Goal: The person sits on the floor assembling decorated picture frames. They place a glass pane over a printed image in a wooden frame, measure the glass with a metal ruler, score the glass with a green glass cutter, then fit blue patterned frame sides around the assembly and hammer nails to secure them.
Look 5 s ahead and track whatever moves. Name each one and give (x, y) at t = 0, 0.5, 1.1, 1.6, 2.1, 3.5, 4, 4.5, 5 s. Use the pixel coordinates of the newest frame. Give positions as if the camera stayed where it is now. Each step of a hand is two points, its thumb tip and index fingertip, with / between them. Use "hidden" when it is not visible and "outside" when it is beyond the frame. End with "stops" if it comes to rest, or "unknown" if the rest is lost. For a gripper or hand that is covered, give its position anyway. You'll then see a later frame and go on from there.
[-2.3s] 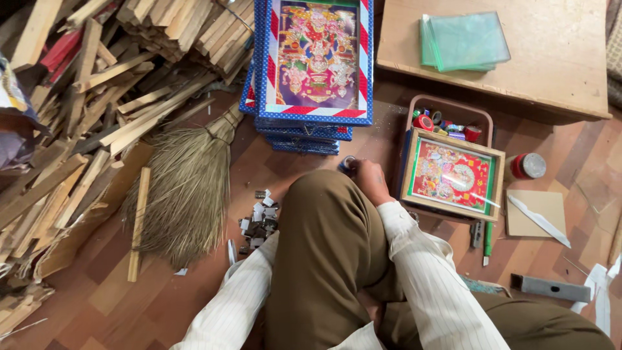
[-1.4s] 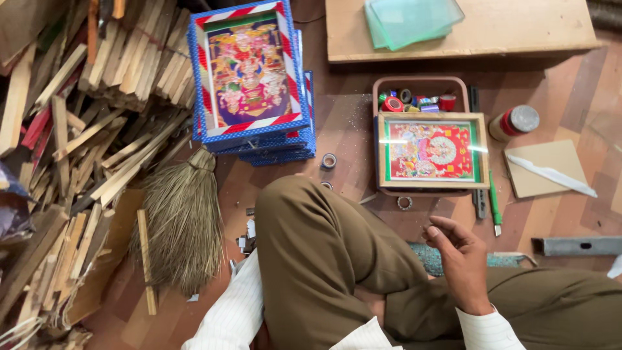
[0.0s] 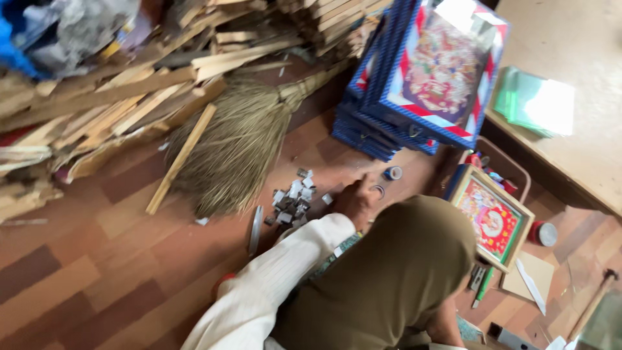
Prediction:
blue polka-dot tape roll: (376, 192) (402, 206) (495, 285) (530, 285) (531, 288) (463, 280) (424, 264) (394, 219) (386, 218)
left hand: (371, 195)/(377, 186) (381, 212)/(400, 212) (476, 291)/(496, 294) (504, 283)/(541, 295) (515, 301)/(536, 302) (466, 292)/(472, 273) (430, 278)/(424, 272) (407, 235)/(392, 222) (399, 225)/(396, 202)
right hand: (426, 270)/(423, 261) (432, 247)/(436, 231) (486, 318)/(512, 275) (518, 306)/(549, 276) (525, 307)/(531, 301) (480, 288)/(467, 271) (434, 273)/(426, 268) (472, 274)/(471, 278) (466, 273)/(463, 276)

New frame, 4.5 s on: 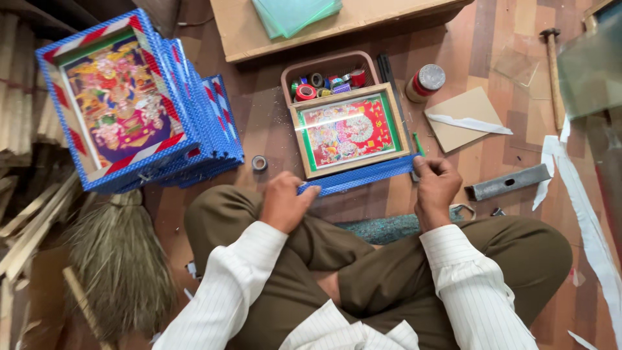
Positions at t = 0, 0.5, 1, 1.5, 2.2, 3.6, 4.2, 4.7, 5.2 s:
left hand: (321, 191)/(305, 191) (311, 189)/(296, 172) (312, 194)/(305, 175) (314, 182)/(302, 168) (309, 180)/(302, 172) (309, 182)/(300, 179) (309, 184)/(302, 179) (308, 183)/(302, 180) (312, 180)/(305, 178)
right hand: (416, 160)/(419, 163) (410, 164)/(411, 168) (399, 171)/(404, 174) (396, 170)/(401, 172) (393, 170)/(398, 173) (413, 160)/(415, 163) (414, 158)/(415, 162) (412, 157)/(413, 162) (415, 151)/(417, 144)

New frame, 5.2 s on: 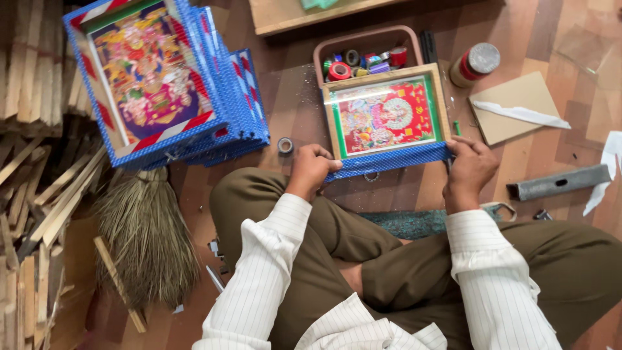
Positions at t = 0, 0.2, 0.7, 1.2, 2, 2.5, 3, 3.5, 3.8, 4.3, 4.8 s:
blue polka-dot tape roll: hidden hidden hidden hidden hidden hidden hidden (375, 193) (461, 240) (473, 253) (487, 268)
wooden frame with red and green deity picture: (387, 117) (387, 117) (387, 117) (385, 115) (385, 114) (384, 114) (391, 107) (442, 114) (432, 158) (377, 243) (401, 270)
left hand: (339, 164)/(331, 162) (340, 163)/(332, 161) (345, 164)/(336, 160) (340, 163)/(344, 133) (375, 160)/(355, 132) (371, 159)/(352, 129) (354, 124)/(337, 113) (375, 155)/(369, 139) (363, 195)/(326, 170) (346, 213)/(340, 201) (335, 201)/(337, 210)
right hand: (454, 139)/(457, 131) (386, 173)/(379, 153) (398, 182)/(396, 147) (433, 153)/(441, 135) (415, 153)/(436, 117) (421, 150)/(436, 115) (447, 121)/(444, 113) (437, 152)/(445, 125) (451, 193)/(447, 170) (412, 247)/(407, 218) (367, 267)/(366, 246)

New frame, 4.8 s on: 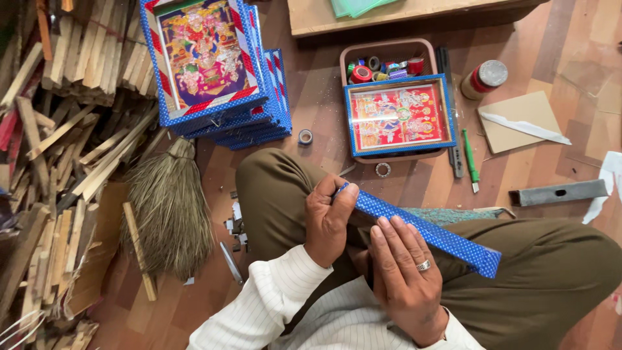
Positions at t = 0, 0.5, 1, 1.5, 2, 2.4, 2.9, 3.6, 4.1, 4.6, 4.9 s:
blue polka-dot tape roll: (489, 262) (487, 263) (480, 261) (472, 261) (455, 263) (440, 263) (450, 253) (438, 207) (432, 181) (426, 181) (399, 185)
wooden frame with red and green deity picture: (413, 233) (414, 233) (405, 229) (388, 227) (395, 229) (379, 228) (386, 227) (394, 220) (402, 120) stops
left hand: (353, 186)/(353, 195) (346, 182)/(347, 200) (349, 207)/(342, 182) (355, 213)/(360, 195) (400, 256)/(422, 227) (452, 267)/(460, 257) (434, 254)/(434, 250) (342, 192)/(341, 176) (391, 161)/(392, 149) (416, 209)/(424, 190) (406, 199)/(401, 188)
right hand: (377, 248)/(378, 227) (381, 239)/(379, 218) (386, 227)/(381, 201) (375, 223)/(378, 204) (477, 245)/(451, 236) (475, 244)/(450, 230) (460, 249)/(450, 229) (443, 250)/(447, 229) (442, 153)/(431, 152) (438, 150)/(428, 150) (433, 152)/(428, 153)

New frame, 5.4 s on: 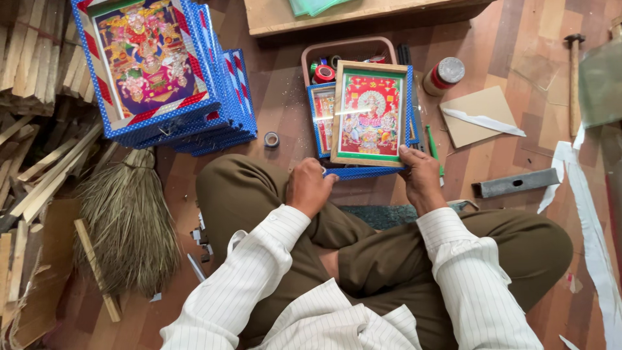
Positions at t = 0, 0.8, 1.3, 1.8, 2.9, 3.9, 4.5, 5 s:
blue polka-dot tape roll: (322, 172) (327, 172) hidden hidden hidden (398, 225) hidden hidden
wooden frame with red and green deity picture: (370, 115) (375, 117) (375, 118) (374, 118) (377, 121) (374, 149) (389, 180) (386, 193)
left hand: (336, 176)/(320, 175) (341, 171)/(334, 164) (339, 166)/(335, 166) (337, 166)/(333, 168) (345, 173)/(343, 174) (328, 139)/(316, 127) (347, 177)/(341, 163) (386, 198)/(382, 171)
right hand: (404, 147)/(398, 149) (410, 172)/(414, 163) (410, 169)/(414, 165) (408, 169)/(414, 163) (359, 171)/(359, 168) (404, 211)/(401, 191) (429, 199)/(426, 179) (406, 207)/(402, 191)

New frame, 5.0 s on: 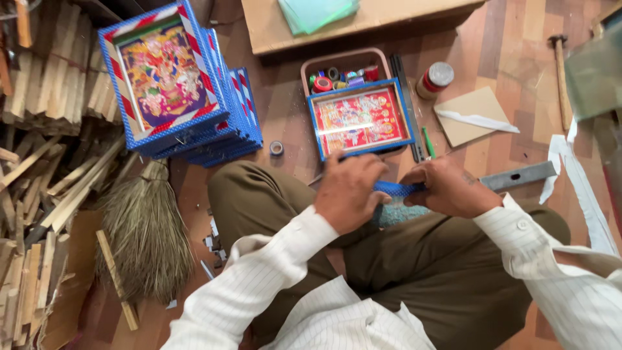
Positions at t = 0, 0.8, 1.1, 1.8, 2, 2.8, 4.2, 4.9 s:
blue polka-dot tape roll: hidden (419, 211) (417, 213) (426, 200) (425, 205) (429, 197) (419, 197) (440, 176)
wooden frame with red and green deity picture: (387, 192) (388, 199) (367, 198) (379, 199) (380, 201) (375, 199) (374, 197) (378, 130)
left hand: (387, 196)/(381, 171) (388, 191)/(373, 190) (347, 173)/(345, 165) (339, 185)/(339, 189) (340, 189)/(340, 192) (339, 191)/(338, 180) (336, 204)/(336, 188) (326, 134)/(306, 116)
right hand: (407, 206)/(403, 191) (401, 189)/(403, 193) (400, 192)/(401, 198) (409, 189)/(420, 173) (371, 214)/(360, 198) (372, 206)/(368, 189) (416, 190)/(426, 174) (439, 144)/(432, 141)

